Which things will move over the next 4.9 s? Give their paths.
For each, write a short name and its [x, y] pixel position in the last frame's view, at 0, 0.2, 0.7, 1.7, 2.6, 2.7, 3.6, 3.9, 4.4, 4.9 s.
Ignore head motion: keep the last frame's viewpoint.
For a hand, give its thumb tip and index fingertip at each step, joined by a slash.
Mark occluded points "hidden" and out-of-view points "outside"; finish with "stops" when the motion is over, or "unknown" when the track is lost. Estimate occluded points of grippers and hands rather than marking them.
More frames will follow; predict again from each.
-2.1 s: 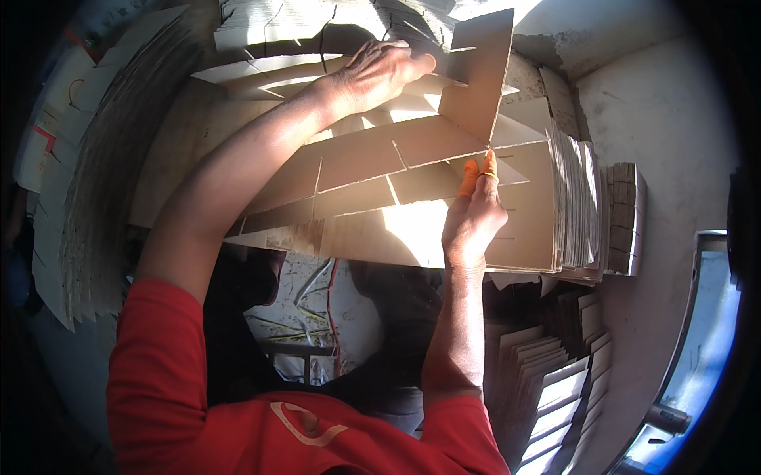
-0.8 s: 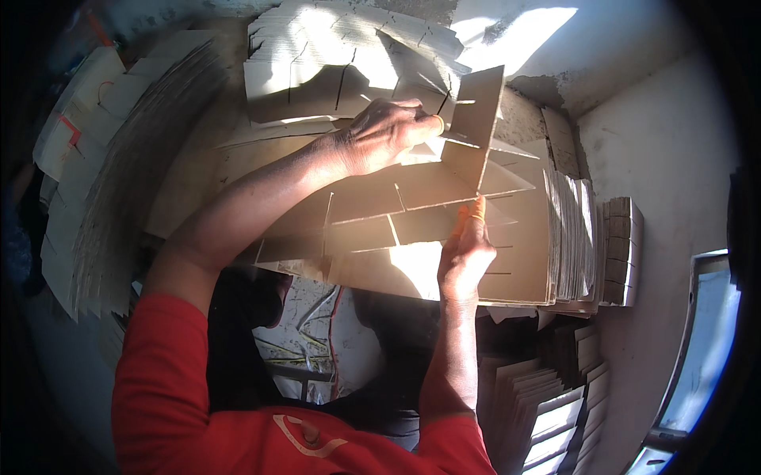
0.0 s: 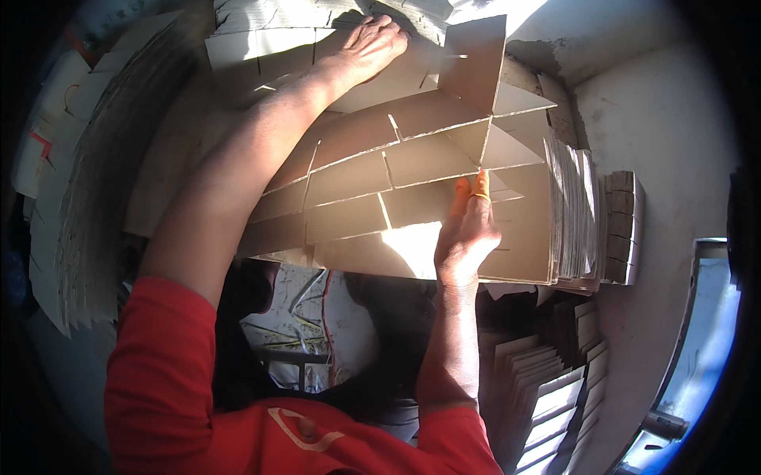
cardboard divider grid: [392, 172] [388, 175] [384, 183] [376, 193] [339, 194] [343, 181] [334, 176] [333, 176] [335, 171] [294, 151]
long slotted cardboard strip: [375, 133] [370, 134] [368, 143] [357, 163] [333, 167] [337, 157] [327, 147] [328, 145] [323, 134] [280, 125]
long slotted cardboard strip: [321, 57] [314, 58] [318, 69] [320, 86] [314, 104] [315, 96] [309, 96] [314, 100] [316, 94] [273, 89]
short slotted cardboard panel: hidden hidden hidden hidden [515, 200] [515, 200] [520, 211] [517, 208] [581, 186] [470, 193]
left hand: [383, 50]/[395, 38] [383, 52]/[384, 48] [399, 57]/[393, 56] [388, 81]/[385, 81] [303, 257]/[295, 227] [286, 227]/[283, 220] [320, 219]/[321, 192] [324, 212]/[327, 180] [325, 165]/[313, 160] [341, 209]/[341, 176]
right hand: [465, 188]/[488, 165] [460, 188]/[478, 173] [462, 196]/[484, 169] [467, 210]/[471, 214] [521, 213]/[543, 207] [527, 237]/[551, 228] [546, 233]/[554, 235] [545, 227]/[557, 228] [614, 204]/[620, 202] [544, 180]/[559, 151]

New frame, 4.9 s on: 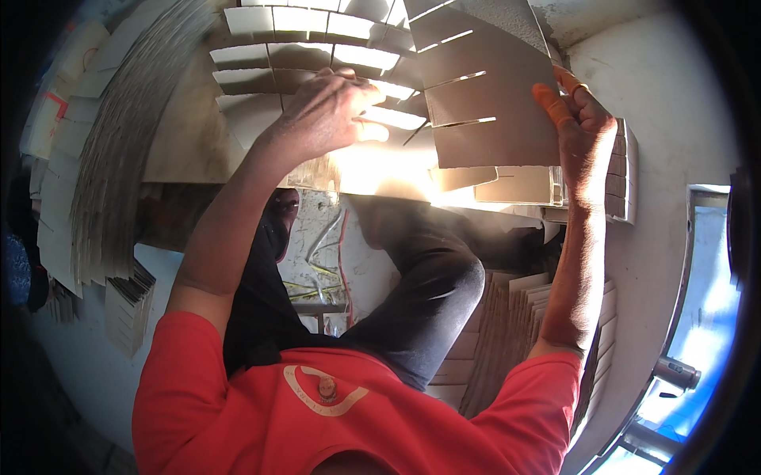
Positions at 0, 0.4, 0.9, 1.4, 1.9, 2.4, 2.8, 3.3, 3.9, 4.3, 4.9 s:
cardboard divider grid: [333, 77] [322, 79] [319, 77] [318, 73] [322, 72] [362, 91] [379, 93] [351, 92] [310, 70] [306, 67] [349, 76]
long slotted cardboard strip: [321, 56] [314, 53] [311, 55] [309, 46] [312, 49] [355, 64] [371, 64] [341, 61] [307, 56] [303, 55] [340, 56]
long slotted cardboard strip: [321, 24] [312, 22] [308, 24] [306, 18] [310, 22] [350, 38] [369, 40] [336, 34] [301, 31] [297, 31] [335, 33]
short slotted cardboard panel: [487, 89] [463, 78] [450, 77] [417, 78] [419, 90] [413, 110] [420, 112] [413, 117] [416, 169] [416, 167] [409, 73]
short slotted cardboard panel: hidden hidden hidden hidden hidden [513, 130] [516, 138] [553, 68] [405, 59] [399, 54] [365, 93]
left hand: [375, 125]/[374, 99] [374, 128]/[366, 125] [381, 128]/[373, 123] [383, 122]/[381, 116] [378, 116]/[377, 108] [380, 129]/[382, 107] [333, 120]/[333, 92] [308, 129]/[311, 107] [314, 122]/[315, 119] [318, 121]/[318, 117] [321, 119]/[324, 112]
right hand: [541, 90]/[551, 73] [507, 95]/[521, 62] [495, 102]/[509, 52] [448, 108]/[457, 61] [458, 108]/[454, 52] [527, 128]/[544, 111] [545, 158]/[558, 159] [595, 99]/[617, 83] [446, 66]/[464, 23] [442, 61]/[460, 14] [377, 139]/[374, 71]

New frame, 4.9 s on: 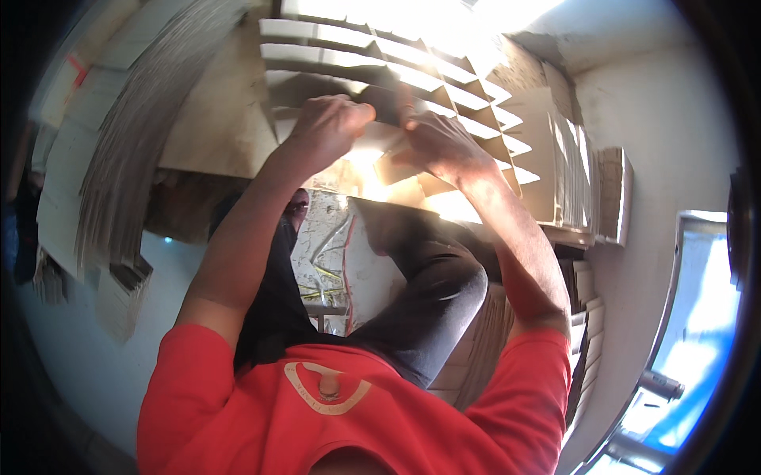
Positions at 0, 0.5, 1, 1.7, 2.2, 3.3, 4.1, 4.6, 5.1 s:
cardboard divider grid: [386, 89] [404, 105] [400, 101] [327, 76] [323, 83] [375, 93] [339, 113] [62, 115] [134, 42]
long slotted cardboard strip: [380, 69] [400, 77] [400, 76] [318, 59] [316, 59] [368, 66] hidden hidden hidden
long slotted cardboard strip: [378, 45] [399, 55] [400, 54] [307, 32] [307, 32] [353, 39] hidden hidden hidden
short slotted cardboard panel: [446, 95] [450, 129] [449, 126] [442, 175] [441, 174] [440, 101] hidden hidden hidden
short slotted cardboard panel: [398, 107] [388, 113] [389, 110] [397, 167] [398, 167] [387, 77] hidden hidden hidden
short slotted cardboard panel: [533, 148] [533, 148] [556, 150] [393, 62] [379, 59] [336, 111] hidden hidden hidden
short slotted cardboard panel: hidden hidden hidden hidden hidden [528, 149] [528, 149] [528, 149] [519, 162]
left hand: [355, 127]/[359, 120] [351, 124]/[360, 91] [339, 119]/[343, 88] [309, 121]/[313, 109] [311, 121]/[313, 112] [318, 117]/[315, 109] [321, 121]/[338, 100] [92, 98]/[91, 77] [156, 72]/[149, 51]
right hand: [407, 151]/[409, 87] [538, 180]/[560, 174] [573, 173]/[583, 176] [443, 59]/[457, 20] [443, 54]/[451, 9] [348, 125]/[351, 73] [408, 154]/[405, 135] [529, 182]/[535, 154] [536, 181]/[556, 179]

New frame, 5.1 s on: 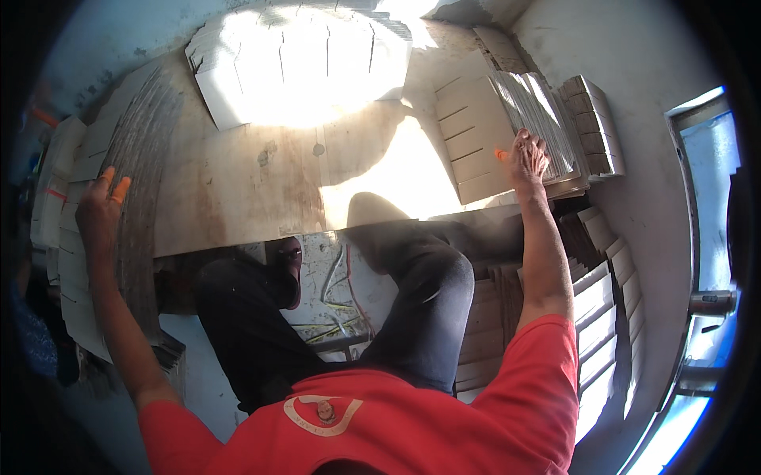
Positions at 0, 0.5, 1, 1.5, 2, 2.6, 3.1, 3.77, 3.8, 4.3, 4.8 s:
short slotted cardboard panel: [478, 137] [515, 92] [457, 35] [439, 36] [445, 34] [431, 49] [419, 56] [425, 37] [424, 38] [419, 47] [422, 58]
long slotted cardboard strip: [303, 83] [303, 83] [300, 79] [298, 85] [300, 81] [298, 106] [315, 106] [356, 135] [357, 134] [353, 145] [358, 156]
long slotted cardboard strip: hidden hidden hidden hidden hidden [296, 72] [296, 72] [293, 75] [294, 76] [301, 77] [316, 82]
left hand: [122, 184]/[110, 169] [279, 84]/[277, 70] [330, 52]/[338, 37] [340, 56]/[345, 50] [346, 44]/[349, 41] [355, 87]/[369, 81] [387, 108]/[390, 101] [333, 54]/[334, 37] [326, 54]/[329, 39] [347, 58]/[348, 57] [383, 91]/[387, 81]
right hand: [502, 148]/[522, 137] [539, 111]/[550, 117] [476, 66]/[491, 54] [462, 67]/[471, 48] [465, 67]/[476, 49] [456, 66]/[464, 51] [443, 73]/[448, 54] [456, 79]/[442, 68] [454, 79]/[439, 68] [437, 80]/[439, 59] [427, 92]/[448, 59]

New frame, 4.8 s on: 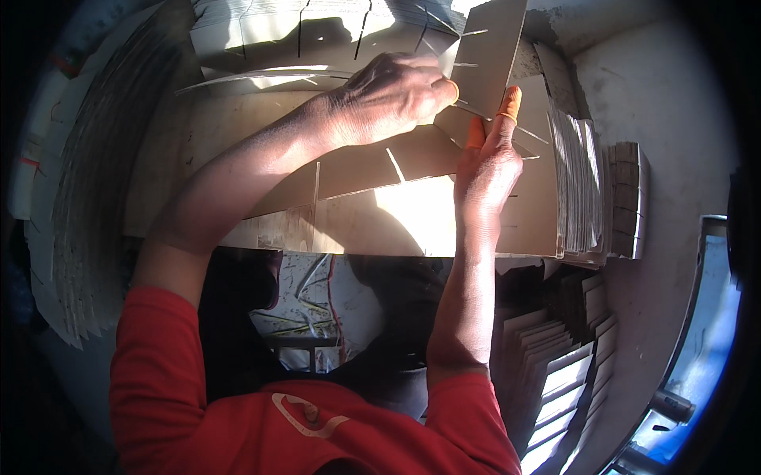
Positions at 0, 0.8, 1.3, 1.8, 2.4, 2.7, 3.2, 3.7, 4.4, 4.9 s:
short slotted cardboard panel: [485, 77] [476, 61] [473, 64] [479, 66] [473, 73] [468, 74] [473, 69] [469, 69] [462, 73] [464, 83]
long slotted cardboard strip: [369, 172] [371, 188] [369, 182] [370, 186] [371, 189] [369, 187] [369, 197] stops
long slotted cardboard strip: [333, 81] [376, 131] [374, 140] [376, 141] [378, 144] [375, 146] [370, 157] [368, 163] stops
long slotted cardboard strip: [321, 36] [314, 47] [318, 52] [325, 52] [334, 65] [335, 68] [377, 111] [372, 115] [369, 119] [372, 124]
left hand: [423, 108]/[433, 98] [367, 25]/[373, 18] [390, 37]/[396, 37] [400, 47]/[406, 45] [397, 50]/[408, 49] [405, 59]/[415, 57] [420, 36]/[426, 4] [369, 25]/[377, 19] [385, 22]/[388, 20] [404, 41]/[406, 42]
right hand: [478, 123]/[518, 91] [492, 119]/[486, 105] [472, 131]/[490, 106] [485, 134]/[493, 111] [485, 135]/[493, 116] [479, 134]/[483, 117] [478, 139]/[483, 124] [473, 147]/[483, 125] [467, 146]/[477, 128] [469, 157]/[490, 121]

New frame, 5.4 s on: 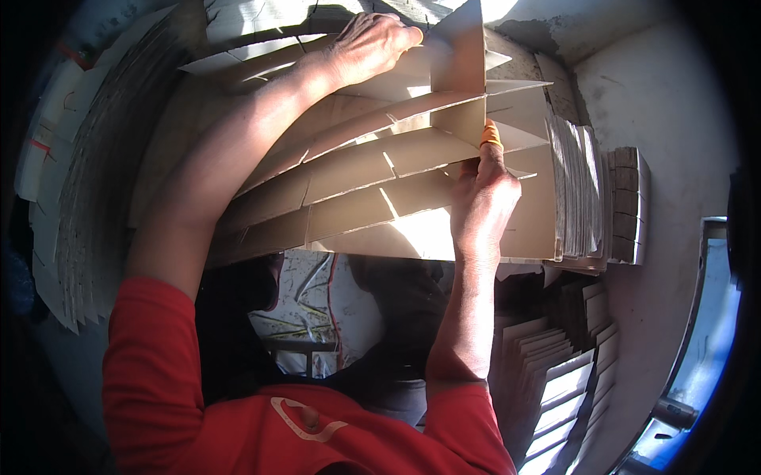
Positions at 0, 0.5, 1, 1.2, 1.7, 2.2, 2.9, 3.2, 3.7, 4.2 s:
short slotted cardboard panel: [459, 89] [450, 109] [455, 158] [460, 181] [466, 193] [459, 204] [459, 255] [452, 256] [455, 257] [459, 247]
long slotted cardboard strip: [366, 208] [362, 216] [341, 214] [330, 224] [346, 222] [336, 225] [329, 225] [328, 221] [330, 219] [329, 213]
long slotted cardboard strip: [366, 166] [362, 178] [339, 177] [329, 188] [342, 181] [329, 187] [321, 173] [319, 176] [320, 181] [318, 173]
long slotted cardboard strip: [369, 126] [362, 140] [337, 136] [325, 148] [339, 144] [325, 150] [306, 142] [302, 142] [300, 139] [300, 130]
long slotted cardboard strip: [327, 57] [332, 63] [318, 95] [312, 106] [330, 112] [316, 113] [290, 111] [283, 110] [284, 107] [283, 98]
short slotted cardboard panel: hidden [528, 183] [528, 183] [528, 183] [519, 195] [553, 165] [443, 191] [449, 179] [438, 180] [375, 181]
left hand: [394, 43]/[398, 43] [396, 59]/[400, 58] [405, 139]/[400, 103] [341, 191]/[334, 156] [328, 162]/[328, 134] [291, 180]/[287, 144] [339, 214]/[330, 211] [329, 161]/[322, 151] [315, 162]/[306, 168] [321, 165]/[316, 160]
right hand: [467, 160]/[491, 124] [466, 164]/[478, 135] [473, 171]/[475, 145] [486, 173]/[501, 147] [537, 217]/[551, 206] [578, 197]/[591, 198] [527, 182]/[553, 119] [525, 173]/[549, 116] [518, 173]/[536, 116] [446, 194]/[452, 120]

